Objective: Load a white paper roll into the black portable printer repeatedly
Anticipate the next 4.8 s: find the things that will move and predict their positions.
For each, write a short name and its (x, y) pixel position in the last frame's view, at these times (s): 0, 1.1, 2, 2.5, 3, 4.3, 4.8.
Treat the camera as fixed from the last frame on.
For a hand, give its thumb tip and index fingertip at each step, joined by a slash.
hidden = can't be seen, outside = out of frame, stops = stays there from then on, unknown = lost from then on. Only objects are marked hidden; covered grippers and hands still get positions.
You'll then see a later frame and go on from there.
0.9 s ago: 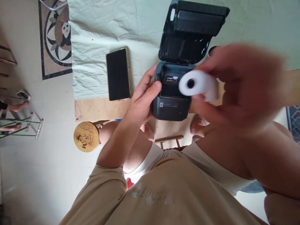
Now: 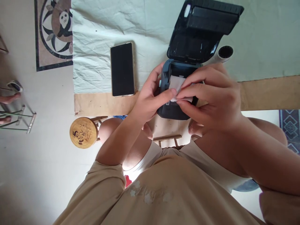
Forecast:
black portable printer: (183, 78) (184, 76) (186, 75) (182, 85) (181, 84) (181, 85) (183, 81)
thick white paper roll with narrow core: (180, 88) (182, 93) (183, 95) (180, 104) (179, 108) (179, 108) (179, 99)
left hand: (176, 89)/(175, 67) (179, 100)/(176, 67) (180, 99)/(178, 66) (179, 96)/(175, 72) (173, 91)/(172, 65) (159, 72)/(171, 61) (158, 69)/(171, 62)
right hand: (182, 100)/(182, 99) (183, 100)/(186, 83) (215, 79)/(247, 19) (198, 93)/(197, 84) (194, 93)/(194, 63) (191, 99)/(195, 57) unknown

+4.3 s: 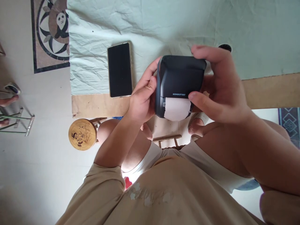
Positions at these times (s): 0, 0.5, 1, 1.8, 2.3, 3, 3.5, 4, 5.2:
black portable printer: (180, 84) (182, 81) (183, 75) (186, 79) (185, 80) (186, 79) (183, 78) (181, 75) (181, 73)
thin white paper roll with wide core: (225, 48) (225, 48) (225, 48) (225, 48) (225, 48) (225, 48) (229, 55) hidden (181, 85)
thick white paper roll with narrow core: (177, 108) (177, 99) (178, 91) (239, 68) (282, 36) (268, 45) stops
left hand: (157, 72)/(169, 60) (156, 69)/(168, 61) (166, 80)/(173, 63) (171, 85)/(174, 65) (171, 86)/(173, 66) (173, 84)/(177, 66) (171, 82)/(172, 64) (165, 77)/(171, 62) (176, 99)/(171, 63)

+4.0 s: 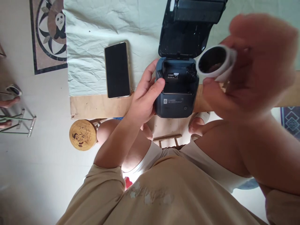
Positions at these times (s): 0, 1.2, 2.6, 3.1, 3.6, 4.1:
black portable printer: (178, 75) (178, 73) (177, 84) (178, 85) (178, 80) (175, 81)
thin white paper roll with wide core: (217, 64) (175, 87) (178, 108) (177, 108) (180, 107) (174, 107)
left hand: (161, 78)/(167, 62) (174, 100)/(168, 63) (175, 105)/(164, 62) (174, 90)/(167, 64) (150, 67)/(167, 51) (145, 68)/(166, 76)
right hand: (204, 84)/(213, 37) (180, 100)/(180, 94) (192, 82)/(189, 58) (181, 92)/(185, 59) (186, 89)/(192, 41) (182, 96)/(185, 47)

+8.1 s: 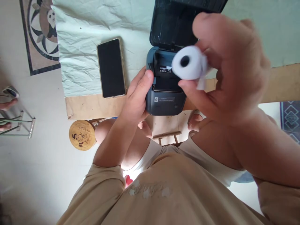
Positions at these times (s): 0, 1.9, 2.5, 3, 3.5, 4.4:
black portable printer: (168, 70) (171, 73) (173, 77) (172, 79) (171, 79) (170, 77)
thick white paper roll with narrow core: (189, 63) (170, 92) (173, 104) (171, 108) (170, 108) (170, 105)
left hand: (151, 66)/(164, 70) (167, 103)/(153, 50) (171, 105)/(149, 45) (160, 92)/(151, 43) (162, 91)/(153, 45) (140, 66)/(151, 43)
right hand: (188, 82)/(194, 29) (210, 67)/(209, 56) (195, 93)/(191, 90) (189, 95)/(186, 57) (187, 93)/(184, 59) (190, 96)/(185, 58)

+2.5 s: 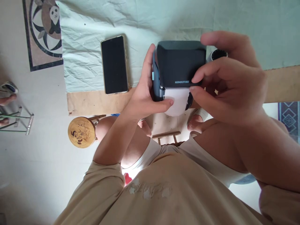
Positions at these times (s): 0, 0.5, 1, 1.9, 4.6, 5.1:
black portable printer: (177, 74) (177, 74) (175, 75) (175, 73) (179, 65) (175, 68)
thin white paper roll with wide core: (217, 56) (217, 56) (217, 56) (217, 56) (208, 62) (199, 62)
thick white paper roll with narrow core: (177, 100) (176, 103) (174, 103) (174, 99) (262, 37) (262, 37)
left hand: (174, 102)/(154, 41) (165, 87)/(157, 39) (167, 86)/(158, 41) (146, 61)/(156, 39) (160, 67)/(166, 48) (159, 71)/(162, 50)
right hand: (198, 90)/(195, 86) (193, 92)/(191, 53) (191, 90)/(190, 55) (193, 93)/(191, 54) (199, 76)/(203, 48) unknown

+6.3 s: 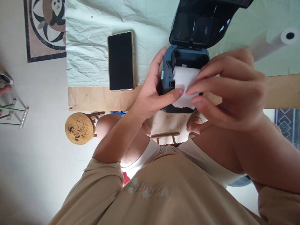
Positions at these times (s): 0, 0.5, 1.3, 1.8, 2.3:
black portable printer: (187, 64) (188, 65) (188, 73) (187, 76) (185, 75)
thin white paper roll with wide core: (186, 83) (187, 84) (186, 98) (185, 103) (182, 101)
left hand: (184, 87)/(171, 46) (177, 99)/(170, 46) (181, 107)/(168, 44) (176, 96)/(171, 47) (174, 91)/(169, 47)
right hand: (192, 100)/(189, 95) (201, 89)/(207, 69) (209, 87)/(205, 78) (195, 86)/(199, 48) (193, 84)/(195, 48)

